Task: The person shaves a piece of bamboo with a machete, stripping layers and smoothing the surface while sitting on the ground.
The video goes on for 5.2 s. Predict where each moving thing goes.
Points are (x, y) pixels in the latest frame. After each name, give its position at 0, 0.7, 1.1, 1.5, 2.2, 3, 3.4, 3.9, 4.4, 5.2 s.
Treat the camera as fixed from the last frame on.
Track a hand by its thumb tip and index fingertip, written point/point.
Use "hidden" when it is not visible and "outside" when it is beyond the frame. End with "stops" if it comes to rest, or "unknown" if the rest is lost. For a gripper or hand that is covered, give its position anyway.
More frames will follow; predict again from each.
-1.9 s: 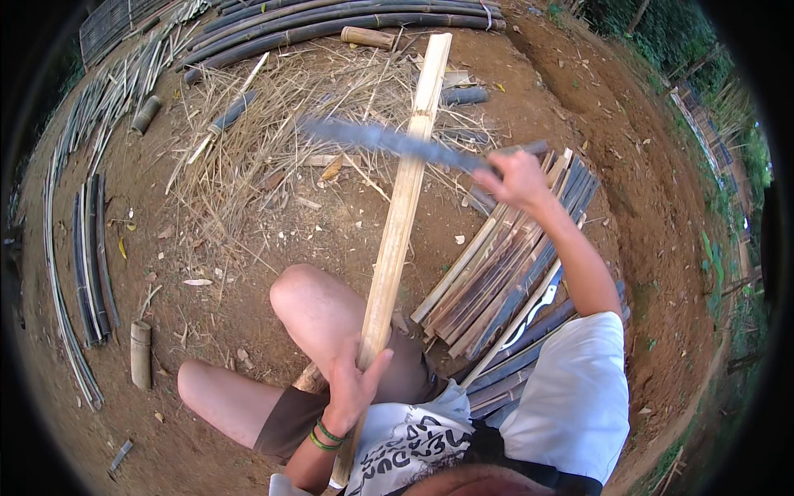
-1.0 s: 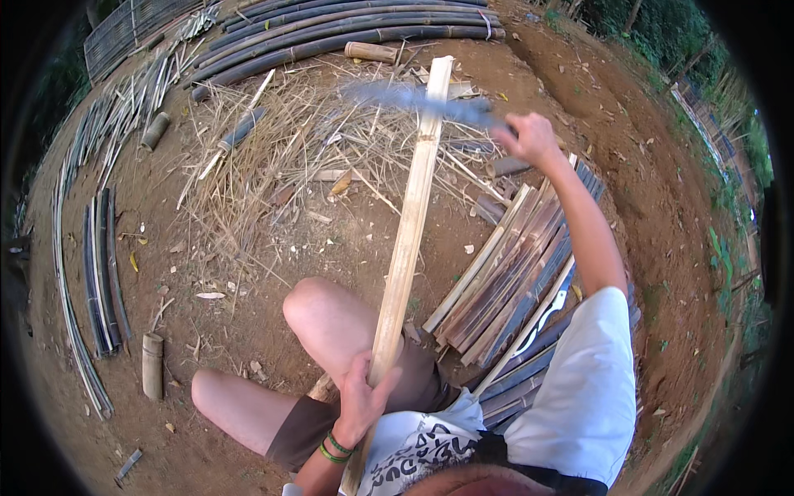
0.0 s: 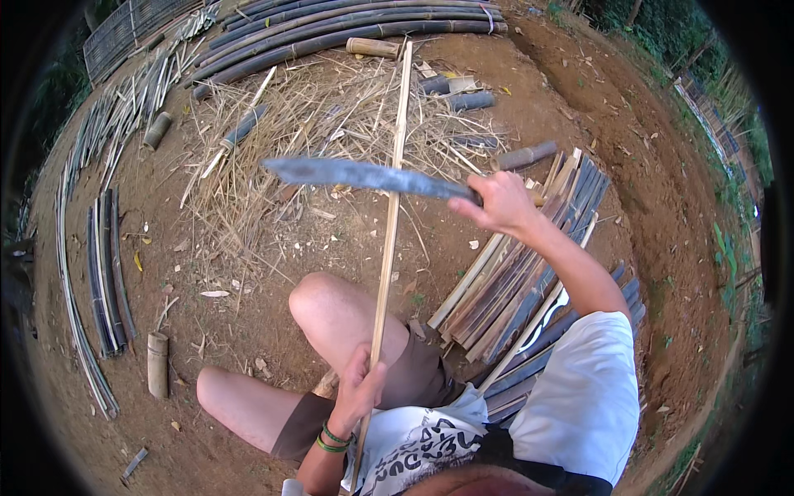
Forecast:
machete: (391, 180) (397, 190) (416, 148) (415, 153) hidden hidden hidden (475, 200) (506, 221) (405, 230)
split bamboo slat: (388, 248) (398, 250) (398, 254) (409, 248) (398, 315) (390, 306) (400, 303) (398, 312) (388, 262) (393, 260)
left hand: (385, 361)/(385, 360) (389, 372)/(387, 358) (390, 376)/(388, 363) (396, 379)/(392, 366) (403, 363)/(399, 350) (401, 349)/(387, 333) (408, 347)/(390, 329) (405, 338)/(396, 325) (388, 322)/(395, 305) (389, 328)/(395, 320)
right hand: (450, 215)/(481, 206) (466, 215)/(493, 206) (472, 178)/(497, 175) (482, 171)/(501, 167) (511, 134)/(514, 115) (457, 248)/(463, 244) (457, 246)/(465, 248) (477, 232)/(478, 242) (507, 241)/(503, 255) (468, 270)/(495, 259)

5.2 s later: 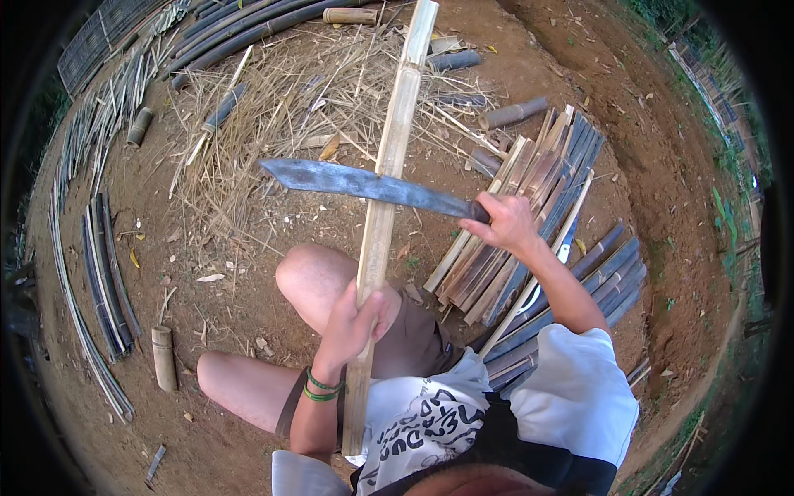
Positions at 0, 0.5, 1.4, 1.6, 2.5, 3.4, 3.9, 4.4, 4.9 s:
machete: (391, 191) (380, 223) (403, 207) (433, 105) (406, 134) (409, 218) (433, 82) (438, 85) (416, 101)
split bamboo slat: (378, 223) (376, 208) (384, 217) (388, 213) (378, 202) (377, 205) (389, 207) (383, 209) (374, 202)
left hand: (380, 293)/(386, 285) (380, 294)/(384, 290) (382, 306)/(384, 301) stops
right hand: (459, 229)/(488, 216) (456, 237)/(483, 221) (473, 196)/(501, 182) (489, 158)/(517, 156) (480, 174)/(508, 161) (481, 182)/(504, 160) (493, 134)/(519, 126) (497, 141)/(524, 134) (490, 156)/(514, 142)

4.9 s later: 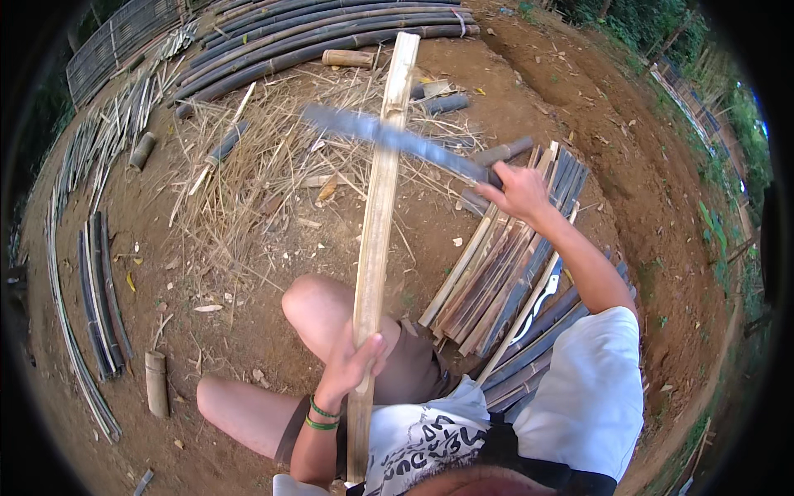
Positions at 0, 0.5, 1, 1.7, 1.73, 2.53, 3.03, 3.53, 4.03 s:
machete: (413, 145) (413, 182) (427, 150) (479, 176) (475, 174) (408, 240) (403, 242) (363, 227) (368, 213)
split bamboo slat: (375, 238) (381, 249) (386, 247) (297, 193) (290, 189) (267, 258) (300, 289) (296, 311) (293, 303)
left hand: (382, 335)/(380, 323) (384, 342)/(382, 328) (383, 346)/(383, 333) (285, 308)/(268, 295) (272, 300)/(253, 285) (261, 271)/(256, 252) (295, 306)/(287, 289) (307, 303)/(300, 289) (237, 409)/(238, 380)
right hand: (480, 195)/(502, 182) (486, 201)/(508, 184) (497, 165)/(517, 161) (468, 219)/(473, 237) (462, 222)/(467, 239) (402, 256)/(410, 262) (392, 281)/(395, 285) (349, 248)/(353, 247) (347, 235)/(351, 234)

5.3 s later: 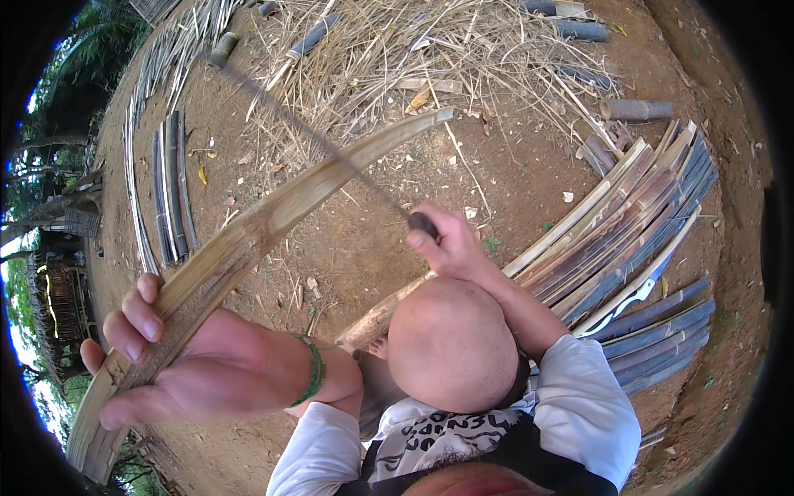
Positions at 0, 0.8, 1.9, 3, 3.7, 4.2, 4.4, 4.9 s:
machete: (341, 159) (424, 166) (472, 179) (505, 172) stops
split bamboo slat: (267, 221) (274, 236) (270, 247) (259, 133) (600, 109) (635, 212) (629, 236) hidden
left hand: (119, 429)/(108, 358) (138, 462)/(130, 382) (146, 423)/(149, 355) (105, 292)/(126, 260) (464, 140)/(493, 139) (561, 266)/(550, 237) (545, 276)/(532, 257) (547, 255)/(540, 234)
right hand: (405, 237)/(413, 230) (436, 210)/(445, 223) (464, 195)/(469, 212) (342, 108)/(342, 132) (651, 50)/(670, 58) (627, 198)/(658, 207) (616, 232)/(643, 247) (608, 377)/(620, 394)

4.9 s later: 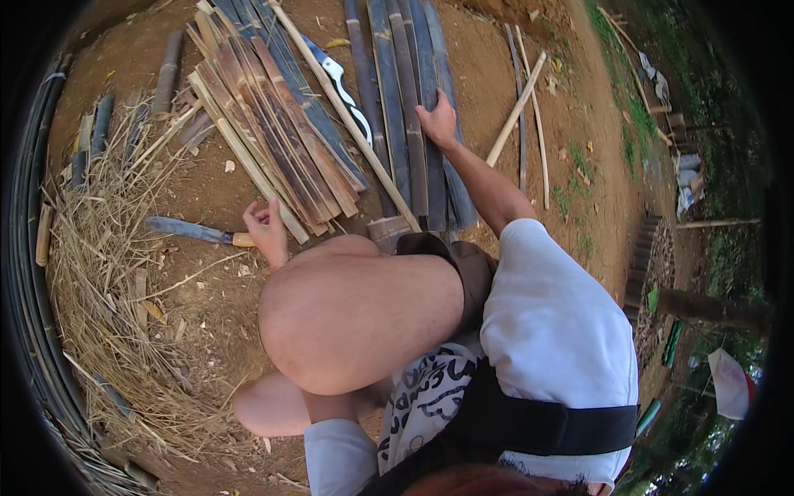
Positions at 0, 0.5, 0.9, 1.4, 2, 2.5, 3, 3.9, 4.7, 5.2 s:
wide split bamboo slat: hidden hidden hidden hidden hidden hidden (442, 113) (458, 91) (125, 258) (225, 470)
left hand: (271, 199)/(256, 204) (253, 231)/(238, 237) (259, 230)/(242, 235) (258, 231)/(239, 237) (260, 228)/(241, 235) (258, 229)/(240, 235) (257, 232)/(240, 239) (256, 222)/(239, 230) (114, 388)/(120, 367) unknown
right hand: (414, 106)/(437, 88) (413, 121)/(433, 103) (412, 110)/(431, 93) (403, 106)/(419, 95) (396, 119)/(418, 105) (399, 128)/(418, 113) (434, 132)/(450, 130) (452, 105)/(466, 97) (185, 223)/(199, 220) (212, 385)/(216, 369)

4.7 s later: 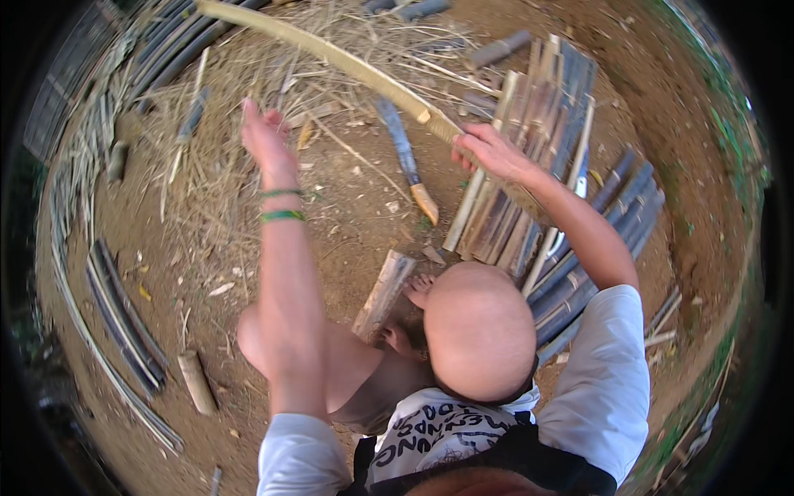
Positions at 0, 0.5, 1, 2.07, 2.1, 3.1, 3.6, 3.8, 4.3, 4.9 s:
machete: (407, 161) (407, 161) (407, 150) (326, 348) (254, 338) (274, 312) (268, 302) (253, 399) (269, 282) (245, 283)
wide split bamboo slat: (391, 89) (217, 257) (136, 310) (200, 433) (204, 433) (207, 406) (196, 402) (192, 408) (203, 384) (162, 398)
left hand: (244, 105)/(260, 110) (63, 391)/(43, 308) outside/(113, 479) outside outside outside outside outside outside outside
right hand: (453, 141)/(454, 153) (304, 219)/(319, 217) (411, 195)/(421, 172) (331, 343)/(350, 328) (333, 358)/(351, 337) (340, 330)/(357, 312) (337, 323)/(366, 312) (323, 368)/(343, 341) (331, 301)/(363, 295) (311, 309)/(337, 292)

